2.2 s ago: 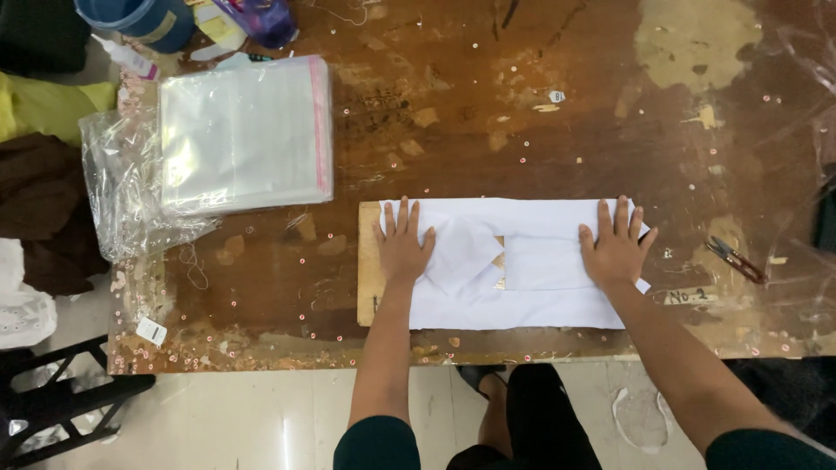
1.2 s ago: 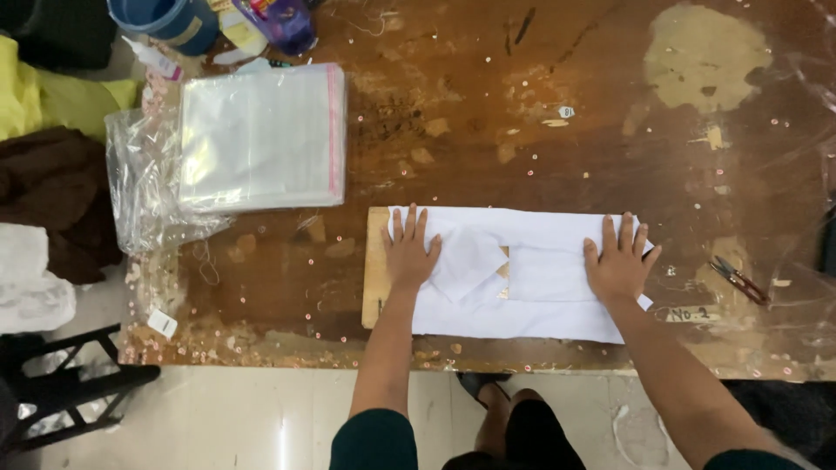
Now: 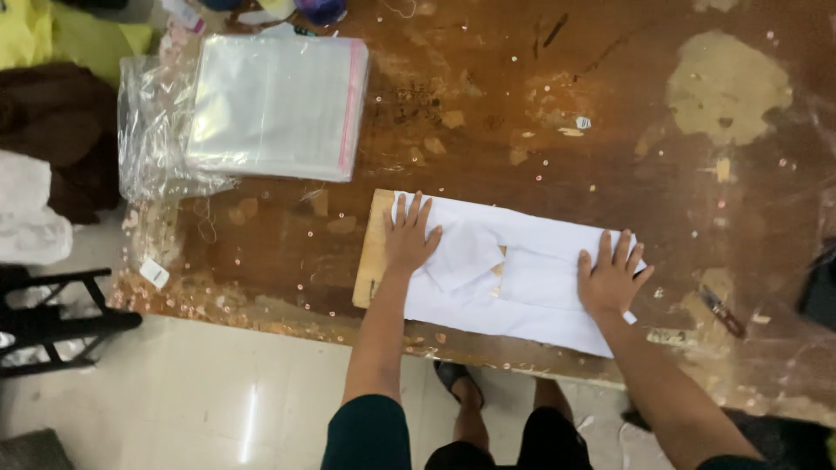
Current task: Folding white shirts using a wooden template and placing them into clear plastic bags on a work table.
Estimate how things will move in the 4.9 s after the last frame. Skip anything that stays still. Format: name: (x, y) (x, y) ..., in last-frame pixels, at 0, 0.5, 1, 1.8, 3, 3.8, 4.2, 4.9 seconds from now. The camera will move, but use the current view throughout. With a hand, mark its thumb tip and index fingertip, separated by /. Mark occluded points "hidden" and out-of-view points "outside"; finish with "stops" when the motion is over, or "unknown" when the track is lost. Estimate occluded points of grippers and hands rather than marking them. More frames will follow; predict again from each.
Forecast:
white collared shirt: (512, 273) (512, 273) (508, 281) (476, 278) (417, 277) (473, 270) (473, 268) (464, 260)
wooden folding board: (432, 260) (432, 260) (432, 260) (432, 260) (395, 261) (478, 273) (479, 273) (465, 268)
left hand: (439, 233)/(430, 205) (553, 337)/(550, 312) (616, 373)/(619, 341) (534, 337)/(533, 325) (357, 318)/(346, 323) (445, 341)/(438, 334) (445, 329)/(439, 327) (429, 272)/(422, 255)
right hand: (585, 258)/(608, 239) (588, 256)/(608, 236) (613, 257)/(622, 233) (541, 219)/(531, 214) (422, 219)/(426, 204) (533, 243)/(535, 232) (525, 247)/(533, 236) (537, 322)/(540, 322)

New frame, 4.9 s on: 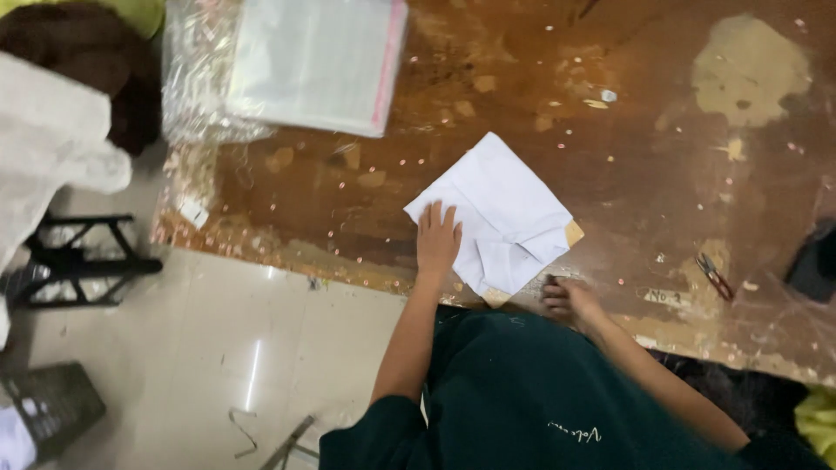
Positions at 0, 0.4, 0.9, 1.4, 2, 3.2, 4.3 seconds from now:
white collared shirt: (491, 215) (492, 210) (493, 206) (495, 203) (496, 204) (528, 228) (474, 204)
wooden folding board: (495, 221) (498, 221) (500, 226) (641, 303) (672, 145) (669, 152) (669, 152)
left hand: (459, 223)/(454, 208) (487, 191)/(483, 169) (488, 190)/(482, 168) (524, 236)/(527, 198) (511, 223)/(497, 202) (505, 253)/(485, 217) (374, 108)/(371, 103)
right hand: (555, 274)/(554, 276) (537, 263)/(533, 266) (541, 269)/(541, 267) (710, 344)/(712, 350) (638, 201)/(657, 194) (546, 238)/(540, 225) (469, 198)/(484, 208)

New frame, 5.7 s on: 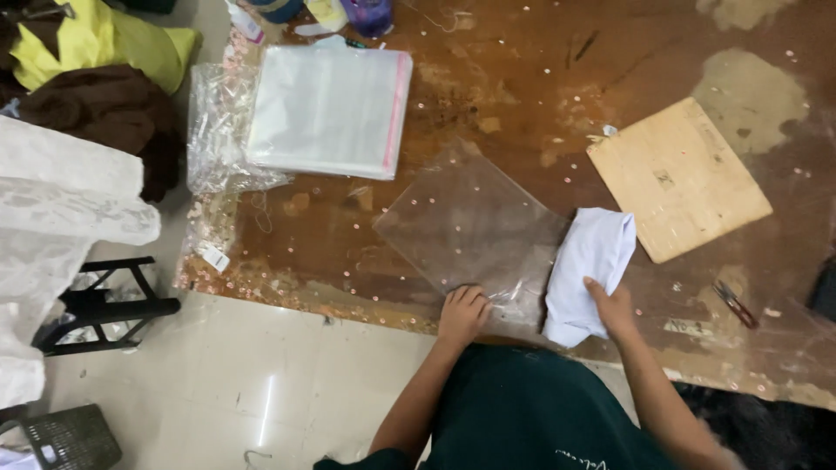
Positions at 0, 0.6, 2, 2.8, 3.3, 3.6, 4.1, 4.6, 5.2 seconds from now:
white collared shirt: (588, 274) (659, 326) (526, 245) (509, 261) (505, 274) (507, 285) (528, 252) (508, 264) (504, 230)
clear plastic bag: (470, 235) (494, 237) (535, 247) (511, 265) (505, 278) (506, 281) (525, 252) (506, 258) (507, 245)
left hand: (491, 302)/(484, 300) (555, 303)/(556, 276) (611, 326)/(619, 307) (558, 328)/(557, 306) (485, 315)/(468, 304) (477, 323)/(441, 325) (537, 270)/(529, 245) (520, 349)/(484, 312) (483, 336)/(461, 307)
right hand: (587, 277)/(593, 284) (648, 339)/(659, 360) (553, 294)/(552, 284) (527, 289)/(526, 278) (516, 318)/(517, 286) (519, 341)/(504, 327) (541, 288)/(530, 275) (590, 307)/(586, 302) (561, 317)/(575, 280)

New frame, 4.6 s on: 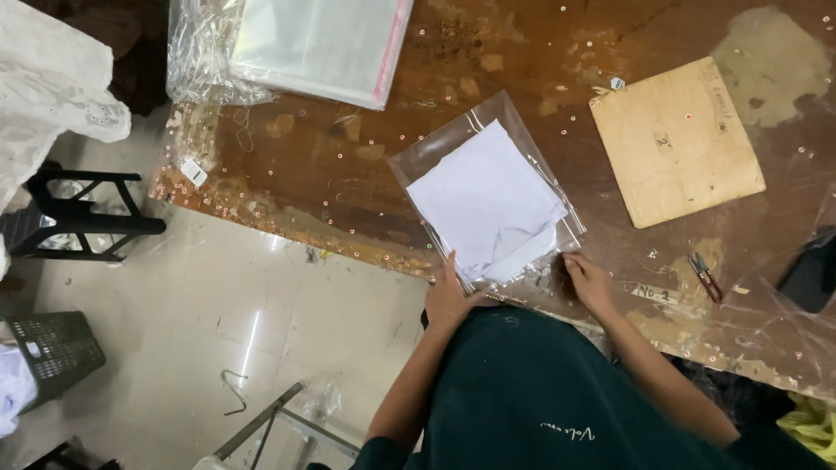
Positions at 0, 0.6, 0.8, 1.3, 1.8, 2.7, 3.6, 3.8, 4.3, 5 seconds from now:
white collared shirt: (487, 205) (488, 168) (489, 164) (482, 170) (485, 179) (481, 172) (476, 168) (477, 168) (476, 170) (476, 183)
clear plastic bag: (486, 198) (488, 184) (488, 180) (482, 179) (489, 184) (486, 184) (480, 186) stops
left hand: (484, 287)/(455, 248) (452, 273)/(433, 242) (467, 264)/(468, 234) (468, 265)/(474, 241) (466, 279)/(459, 244) (459, 281)/(459, 271) (421, 255)/(432, 258) (417, 253)/(421, 250) (430, 273)/(433, 270) (421, 239)/(417, 241)
right hand: (563, 259)/(560, 255) (530, 261)/(551, 227) (500, 262)/(510, 229) (491, 250)/(487, 223) (497, 270)/(496, 242) (470, 288)/(463, 281) (775, 231)/(764, 236) (759, 239)/(776, 235) (557, 253)/(542, 238) (546, 216)/(552, 226)

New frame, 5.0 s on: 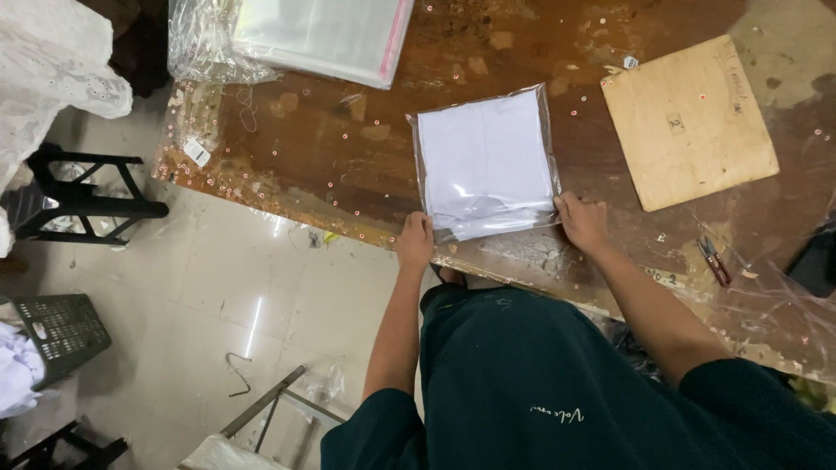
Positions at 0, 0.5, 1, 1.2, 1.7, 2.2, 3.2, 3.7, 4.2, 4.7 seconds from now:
white collared shirt: (486, 163) (482, 164) (487, 163) (487, 163) (475, 131) (460, 174) outside hidden hidden hidden
clear plastic bag: (485, 163) (481, 164) (487, 162) (486, 163) (475, 131) (461, 173) outside hidden hidden hidden
left hand: (429, 220)/(424, 223) (449, 222)/(442, 203) (462, 250)/(463, 220) (457, 247)/(461, 219) (564, 195)/(580, 190) (478, 233)/(476, 210) (412, 215)/(412, 202) (468, 242)/(469, 222) (488, 252)/(487, 223) (535, 288)/(556, 272)
right hand: (556, 197)/(563, 208) (536, 207)/(542, 196) (530, 238)/(531, 205) (545, 233)/(552, 198) (478, 239)/(484, 237) (474, 272)/(469, 270) outside (547, 189)/(548, 181) (535, 272)/(532, 257) (550, 300)/(558, 280)

